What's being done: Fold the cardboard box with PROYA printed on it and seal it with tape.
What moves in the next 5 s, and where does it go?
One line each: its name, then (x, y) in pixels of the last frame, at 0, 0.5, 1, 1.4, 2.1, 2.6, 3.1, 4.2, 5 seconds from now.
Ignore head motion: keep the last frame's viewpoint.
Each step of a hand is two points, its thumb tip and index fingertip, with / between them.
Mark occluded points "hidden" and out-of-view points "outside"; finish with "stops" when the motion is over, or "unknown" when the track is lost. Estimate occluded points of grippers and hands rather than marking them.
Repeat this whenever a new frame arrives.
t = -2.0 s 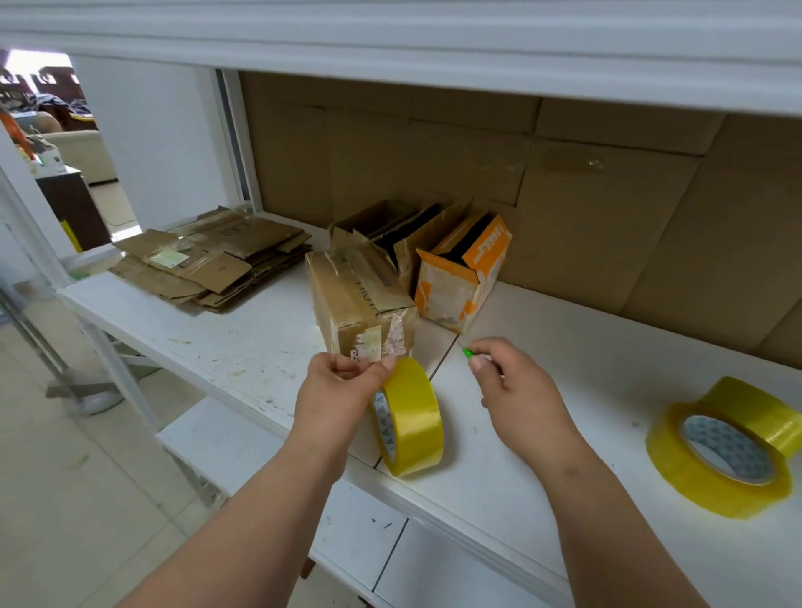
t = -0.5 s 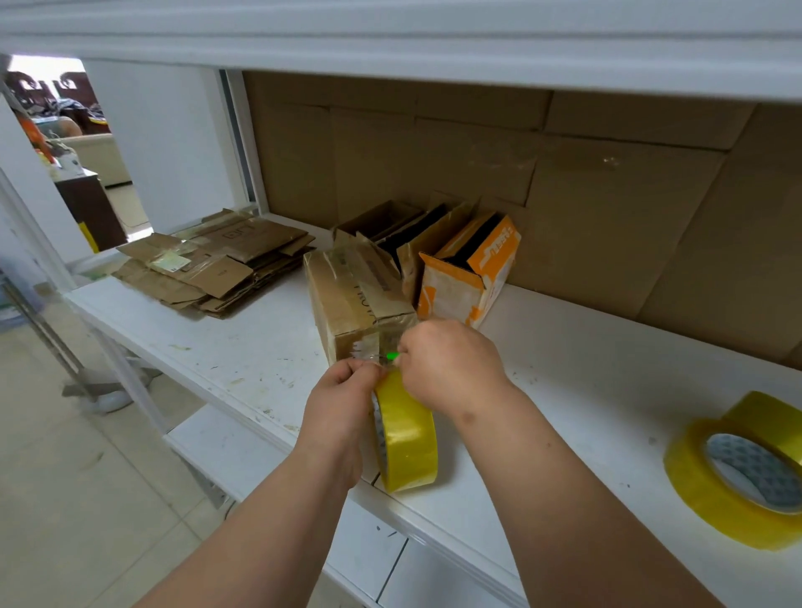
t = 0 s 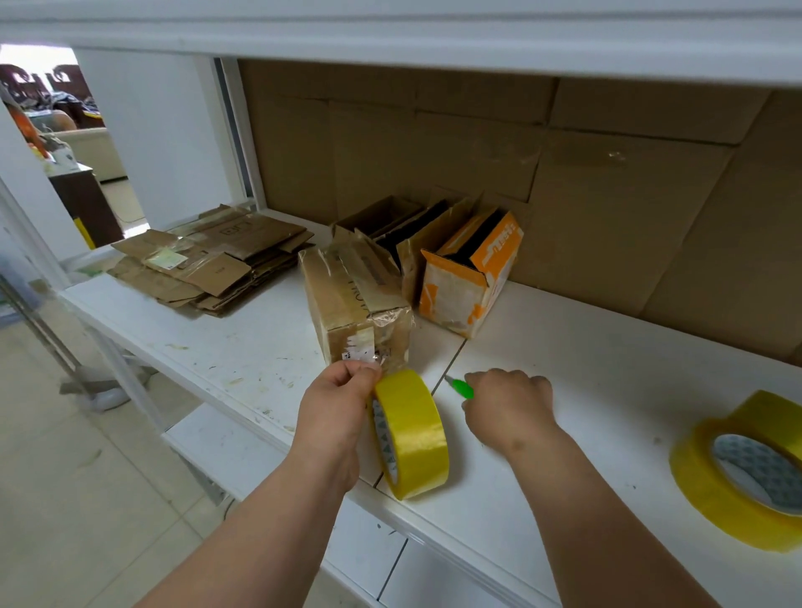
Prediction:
brown PROYA cardboard box: (356, 305) (356, 305) (356, 305) (357, 306) (319, 316) (297, 310) (275, 311) (301, 314) (280, 299)
yellow tape roll: (409, 434) (411, 439) (395, 426) (406, 412) (370, 410) (356, 383) (341, 396) (339, 412) (324, 419)
left hand: (377, 364)/(383, 370) (381, 365)/(388, 373) (360, 353)/(364, 346) (389, 326)/(379, 284) (304, 337)/(322, 292) (297, 307)/(285, 265) (256, 294)/(278, 259) (280, 329)/(321, 285) (328, 344)/(313, 346)
right hand: (476, 399)/(468, 392) (389, 370)/(395, 375) (395, 356)/(396, 360) (414, 349)/(415, 353) (375, 346)/(376, 344) (367, 318)/(371, 315) (340, 331)/(339, 327) (344, 339)/(343, 335) (325, 338)/(313, 335)

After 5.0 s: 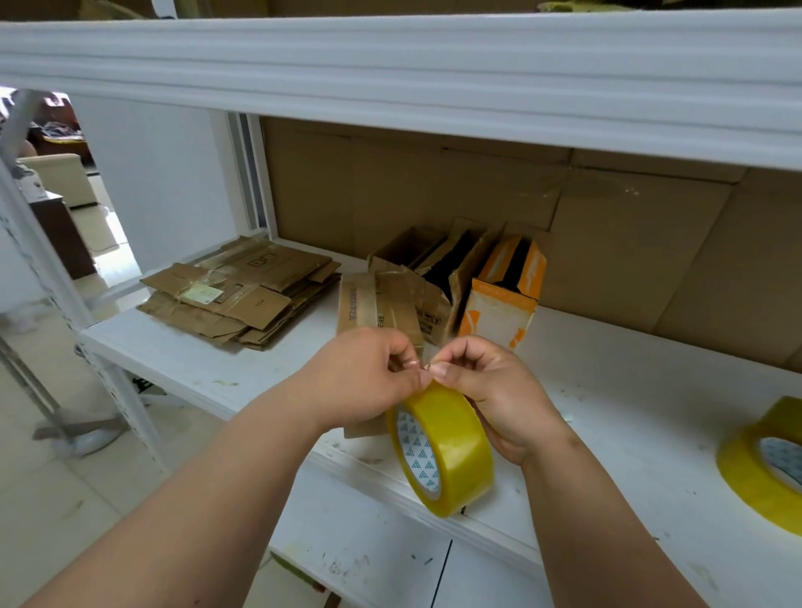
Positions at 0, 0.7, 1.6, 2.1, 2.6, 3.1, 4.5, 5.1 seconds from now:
brown PROYA cardboard box: (380, 328) (380, 328) (380, 328) (380, 328) (380, 328) (380, 328) (352, 339) (355, 331)
yellow tape roll: (440, 448) (426, 403) (495, 377) (484, 341) (476, 358) (471, 369) (407, 404) (400, 403)
left hand: (432, 375)/(416, 378) (381, 326)/(375, 350) (302, 292)/(304, 300) (309, 332)/(311, 337) (322, 358)/(325, 370) (320, 345)/(336, 339) (295, 364)/(295, 338) (361, 378)/(287, 339)
right hand: (425, 369)/(428, 368) (460, 431)/(432, 404) (541, 357)/(503, 331) (479, 294)/(476, 297) (474, 310)/(461, 316) (469, 325)/(473, 329) (419, 367)/(420, 370) (413, 365)/(413, 369)

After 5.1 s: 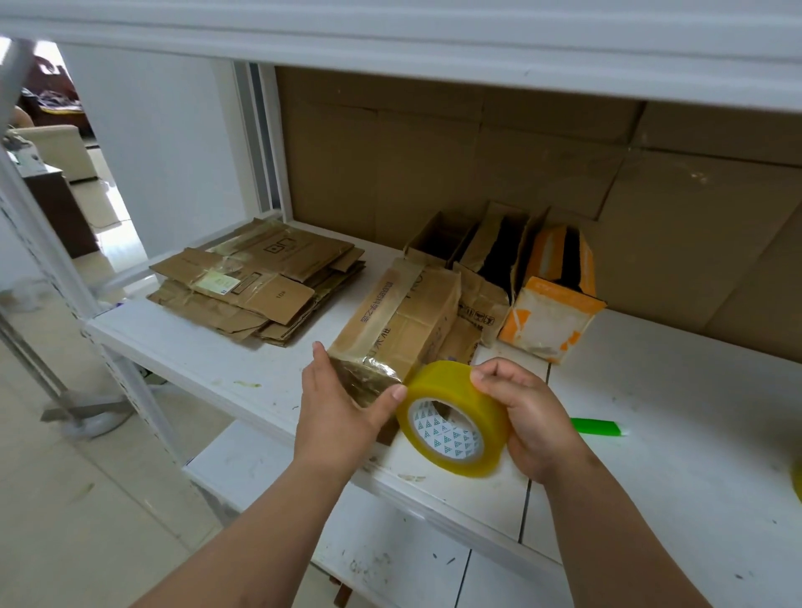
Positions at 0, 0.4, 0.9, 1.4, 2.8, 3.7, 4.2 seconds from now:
brown PROYA cardboard box: (401, 336) (401, 335) (416, 333) (445, 359) (471, 382) (489, 361) (489, 361)
yellow tape roll: (452, 419) (453, 419) (436, 438) (424, 462) (416, 517) (441, 466) (441, 464)
left hand: (403, 386)/(318, 339) (369, 373)/(339, 347) (407, 376)/(347, 304) (423, 382)/(405, 330) (412, 370)/(420, 362) (436, 417)/(433, 399) (440, 416)/(433, 392)
right hand: (465, 374)/(468, 382) (464, 377)/(468, 383) (445, 399)/(447, 398) (437, 446)/(434, 414) (408, 508)/(401, 488) (502, 457)/(495, 442) (618, 441)/(592, 423)

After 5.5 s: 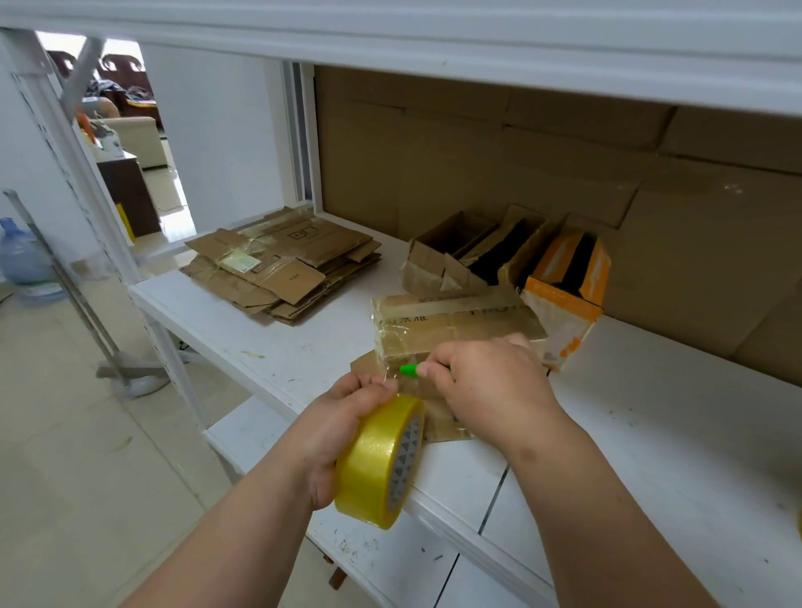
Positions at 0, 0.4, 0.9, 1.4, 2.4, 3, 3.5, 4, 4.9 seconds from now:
brown PROYA cardboard box: (449, 341) (449, 341) (449, 341) (449, 341) (473, 357) (468, 354) (407, 351) (411, 361) (440, 362)
yellow tape roll: (378, 460) (381, 461) (380, 459) (382, 466) (369, 453) (379, 460) (330, 402) (324, 413) (343, 488)
green utility knife: (412, 370) (407, 370) (421, 375) (491, 397) (561, 470) stops
left hand: (404, 387)/(398, 387) (403, 392)/(398, 389) (400, 391)/(396, 387) (403, 397)/(404, 390) (399, 379)/(397, 382) (400, 379)/(397, 391) (339, 337)/(332, 342) (335, 345)/(327, 353) (377, 411)/(377, 408)
right hand: (418, 349)/(425, 367) (411, 349)/(424, 364) (420, 355)/(438, 362) (496, 379)/(502, 394) (405, 369)/(406, 331) (505, 334)/(515, 288) (463, 355)/(486, 324) (435, 370)/(469, 303) (466, 369)/(461, 351)

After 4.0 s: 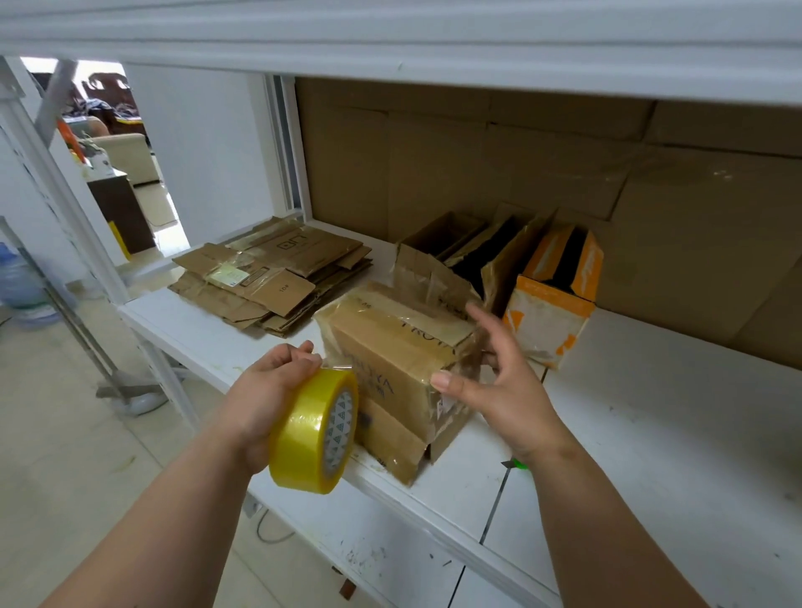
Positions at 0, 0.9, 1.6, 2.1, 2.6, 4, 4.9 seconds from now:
brown PROYA cardboard box: (401, 370) (428, 371) (435, 371) stops
yellow tape roll: (315, 429) (332, 510) (337, 530) (346, 523) (419, 542) (703, 578) (770, 548)
left hand: (323, 358)/(314, 367) (366, 425)/(367, 421) (368, 437)/(369, 435) (356, 416)/(362, 421) (428, 446)/(428, 449) (629, 495)/(639, 479) (588, 438)/(590, 420)
right hand: (425, 378)/(457, 307) (457, 376)/(452, 357) (452, 387)/(439, 377) (478, 397)/(473, 423) (416, 518)/(437, 441) (697, 531)/(672, 489) (675, 539)/(656, 485)

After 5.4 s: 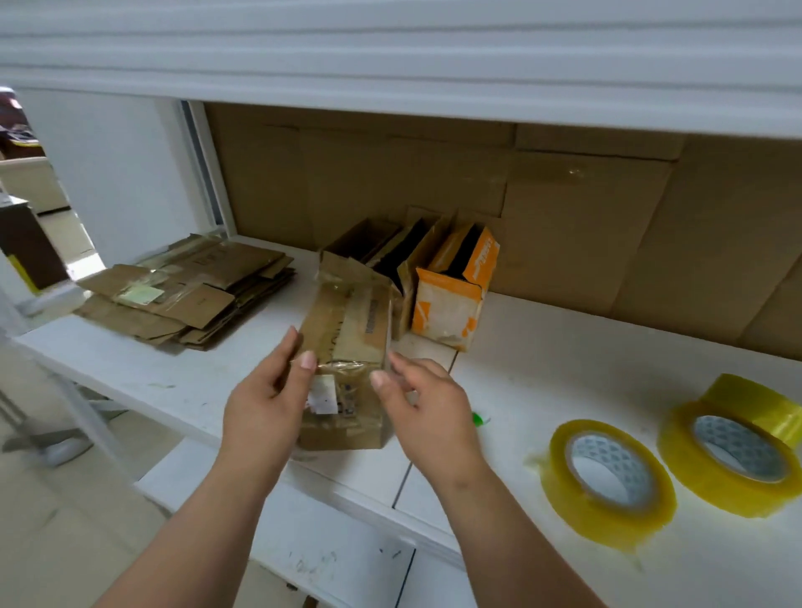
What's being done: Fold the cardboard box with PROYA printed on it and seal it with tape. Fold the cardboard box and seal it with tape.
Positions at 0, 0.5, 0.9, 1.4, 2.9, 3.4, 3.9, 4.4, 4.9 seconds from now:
brown PROYA cardboard box: (343, 361) (337, 353) (322, 348) (323, 322) (574, 314) (516, 307) (521, 318) (518, 299) (518, 299)
left hand: (307, 351)/(294, 323) (300, 370)/(294, 334) (305, 389)/(286, 364) (328, 424)/(293, 401) (501, 329)/(500, 320) (489, 343)/(484, 337) (496, 346)/(497, 326) (470, 338)/(463, 316) (260, 336)/(253, 319)
right hand: (374, 372)/(386, 347) (379, 375)/(376, 349) (359, 380)/(366, 360) (373, 403)/(384, 375) (667, 326)/(638, 306) (544, 327)/(541, 295) (536, 332)/(591, 318) (526, 339)/(559, 317) (327, 351)/(323, 338)

